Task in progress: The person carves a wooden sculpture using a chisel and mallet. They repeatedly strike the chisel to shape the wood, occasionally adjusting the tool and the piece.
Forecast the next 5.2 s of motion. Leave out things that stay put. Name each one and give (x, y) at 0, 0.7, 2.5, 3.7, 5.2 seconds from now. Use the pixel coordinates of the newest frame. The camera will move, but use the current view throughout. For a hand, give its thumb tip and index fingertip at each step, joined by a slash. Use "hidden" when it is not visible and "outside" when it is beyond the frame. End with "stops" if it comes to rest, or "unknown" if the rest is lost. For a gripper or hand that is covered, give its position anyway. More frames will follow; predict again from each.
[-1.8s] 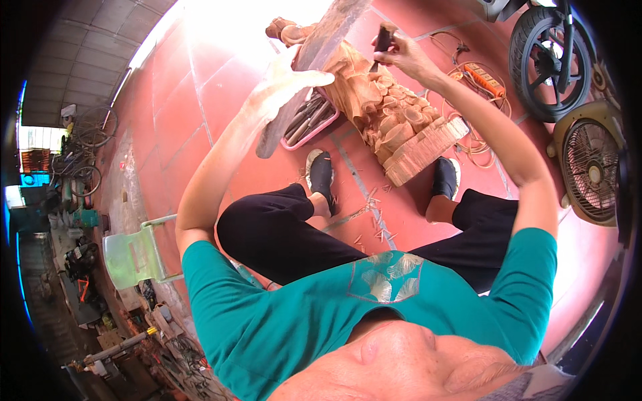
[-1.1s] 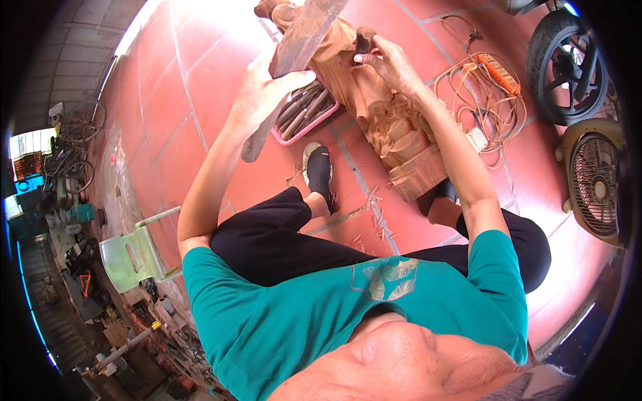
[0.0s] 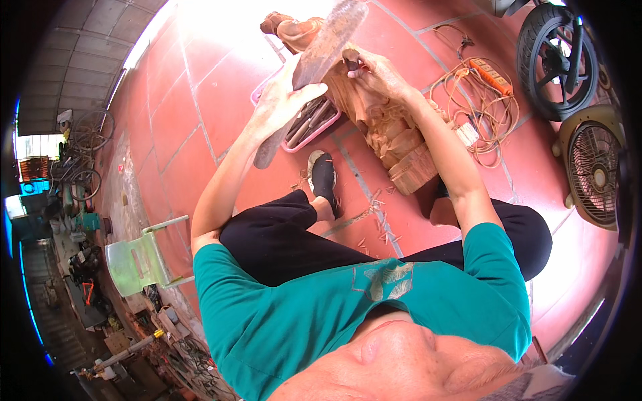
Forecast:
flat wooden mallet: (309, 72) (326, 79) (322, 68) (331, 58) (347, 71)
dark-handled chisel: (353, 63) (363, 71) (367, 58) (370, 56) (388, 64)
left hand: (324, 87)/(303, 55) (337, 94)/(314, 52) (328, 91)/(306, 54) (342, 81)/(312, 42) (353, 94)/(335, 53)
right hand: (350, 71)/(347, 54) (354, 72)/(351, 58) (361, 68)/(361, 57) (363, 65)/(366, 58) (368, 66)/(368, 58)

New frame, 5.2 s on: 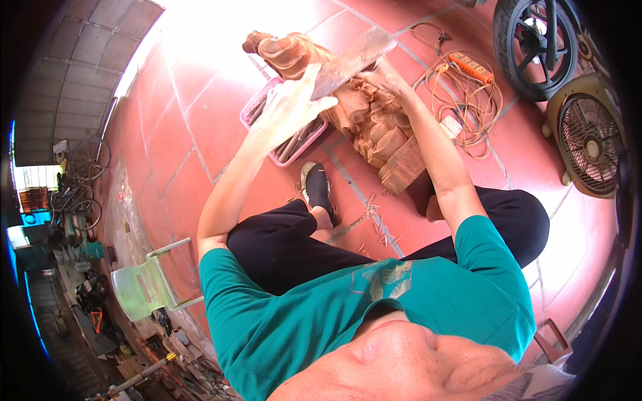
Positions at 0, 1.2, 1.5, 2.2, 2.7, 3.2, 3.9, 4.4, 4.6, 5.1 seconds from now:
flat wooden mallet: (327, 80) (324, 71) (332, 67) (326, 77) (323, 67) (333, 61) (335, 77) (321, 73) (326, 73) (321, 69)
dark-handled chisel: (368, 68) (363, 64) (364, 67) (373, 59) (368, 59) (366, 64) (374, 65) (377, 50) (370, 59) (357, 65)
left hand: (334, 101)/(314, 64) (332, 95)/(304, 61) (335, 94)/(310, 58) (331, 99)/(307, 64) (331, 92)/(304, 57) (344, 90)/(313, 49) (338, 99)/(314, 66) (328, 96)/(302, 65) (334, 98)/(307, 66) (330, 93)/(304, 60)
right hand: (350, 73)/(349, 65) (358, 76)/(353, 66) (358, 79)/(353, 70) (359, 68)/(357, 56) (363, 69)/(361, 61) (363, 75)/(359, 67) (360, 72)/(358, 62) (368, 59)/(367, 47) (362, 66)/(360, 54) (357, 76)/(349, 58)

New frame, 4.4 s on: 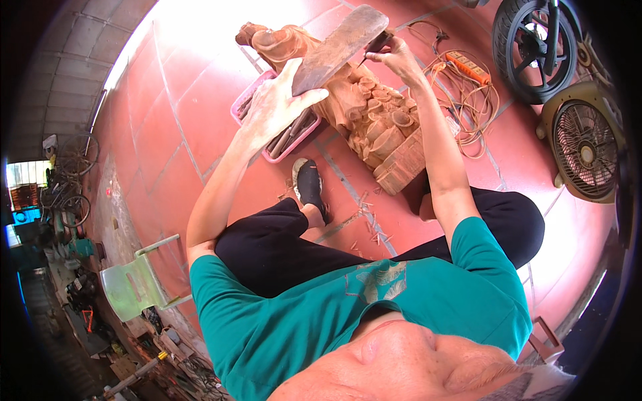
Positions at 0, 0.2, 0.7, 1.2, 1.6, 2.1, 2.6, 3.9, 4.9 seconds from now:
dark-handled chisel: (375, 46) (367, 55) (354, 61) (355, 58) (358, 54) (364, 51) (361, 55) (362, 55) (383, 41)
left hand: (326, 93)/(299, 59) (332, 94)/(304, 60) (328, 90)/(301, 53) (325, 84)/(297, 60) (326, 88)/(299, 63) (330, 80)/(300, 50) (334, 84)/(301, 55) (335, 86)/(307, 64) (322, 84)/(301, 58)
right hand: (365, 55)/(365, 43) (359, 62)/(358, 50) (354, 72)/(346, 53) (353, 71)/(346, 47) (355, 66)/(352, 44) (356, 63)/(356, 45) (354, 66)/(352, 45) (356, 66)/(354, 46) (372, 43)/(381, 30)

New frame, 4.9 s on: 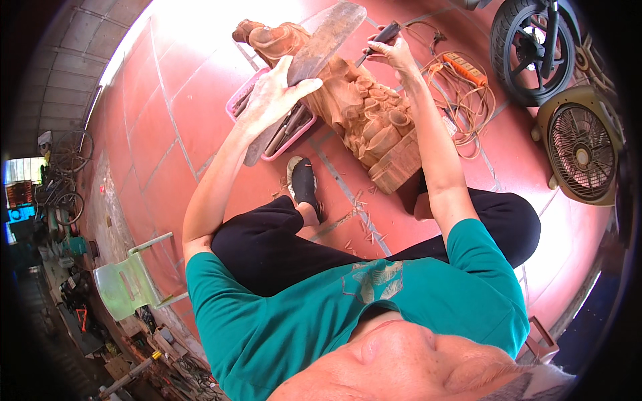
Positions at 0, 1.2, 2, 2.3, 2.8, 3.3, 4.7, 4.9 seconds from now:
flat wooden mallet: (306, 68) (328, 47) (301, 79) (298, 124) (303, 136) (300, 137) (318, 154) (319, 154)
dark-handled chisel: (379, 41) (366, 47) (372, 45) (379, 43) (383, 43) (379, 42) (342, 49) (341, 52)
left hand: (318, 82)/(297, 56) (345, 61)/(317, 35) (315, 87)/(299, 77) (304, 140)/(290, 127) (309, 152)/(293, 140) (307, 154)/(292, 139) (321, 177)/(317, 165) (321, 178)/(315, 166)
right hand: (368, 43)/(377, 29) (357, 56)/(355, 44) (363, 48)/(364, 43) (367, 40)/(373, 38) (374, 36)/(377, 34) (373, 37)/(376, 29) (329, 56)/(339, 41) (326, 58)/(339, 47)

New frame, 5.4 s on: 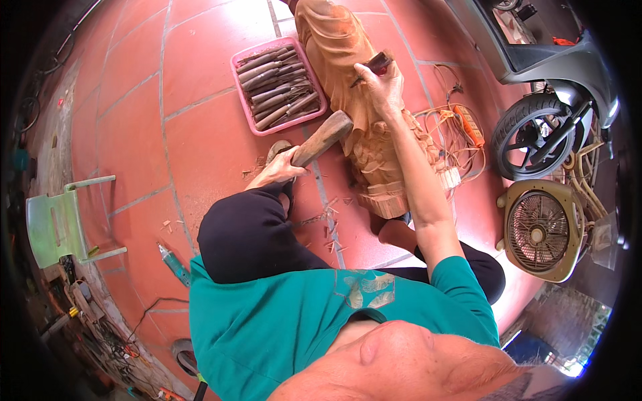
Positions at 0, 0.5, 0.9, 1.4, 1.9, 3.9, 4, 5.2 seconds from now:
flat wooden mallet: (314, 146) (309, 146) (294, 147) (303, 149) (258, 153) stops
dark-handled chisel: (373, 67) (378, 70) (373, 79) (374, 86) (373, 88) (376, 88) (376, 89) (335, 80)
left hand: (308, 173)/(306, 158) (306, 174)/(303, 159) (308, 193)/(309, 162) (304, 176)/(302, 158) (264, 177)/(255, 171) (284, 119)/(284, 118) (283, 120)/(284, 119) (242, 119)/(244, 114)
right hand: (354, 67)/(366, 62) (360, 69)/(371, 62) (358, 82)/(368, 72) (362, 85)/(370, 82) (362, 83)/(369, 80) (364, 86)/(369, 82) (363, 86)/(369, 82) (321, 86)/(329, 80)

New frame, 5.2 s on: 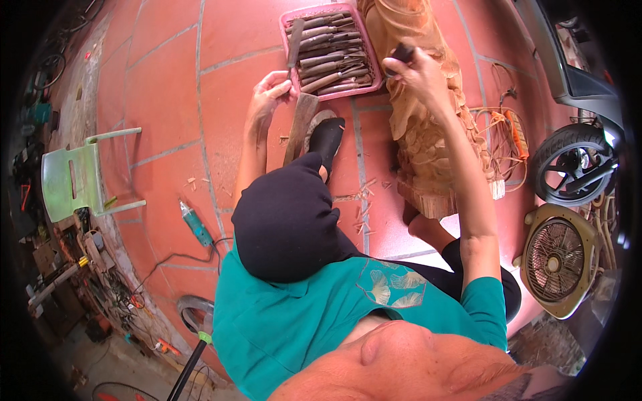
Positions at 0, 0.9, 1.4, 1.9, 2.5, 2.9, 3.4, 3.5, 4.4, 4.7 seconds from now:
flat wooden mallet: (299, 130) (299, 130) (294, 127) (297, 124) (267, 99) (393, 63) (521, 163) (500, 167) (502, 161) (514, 169)
slim chisel with light brown handle: (294, 50) (395, 86) (499, 97) (493, 81) (491, 93) (474, 90) (464, 99) (468, 111) (477, 119) (480, 104)
left hand: (288, 81)/(292, 75) (345, 128)/(347, 128) (294, 140)/(282, 127) (284, 139)/(273, 125) (264, 117)/(254, 100) (360, 91)/(354, 52) (448, 145)/(460, 79) (431, 142)/(440, 85) (432, 140)/(437, 84) (441, 143)/(452, 86)
right hand: (383, 61)/(392, 56) (396, 75)/(389, 78) (498, 92)/(502, 81) (489, 80)/(487, 64) (476, 99)/(476, 85) (459, 99)/(460, 87) (453, 110)/(456, 103) (451, 111)/(459, 108) (465, 123)/(472, 123) (470, 108)/(470, 101)

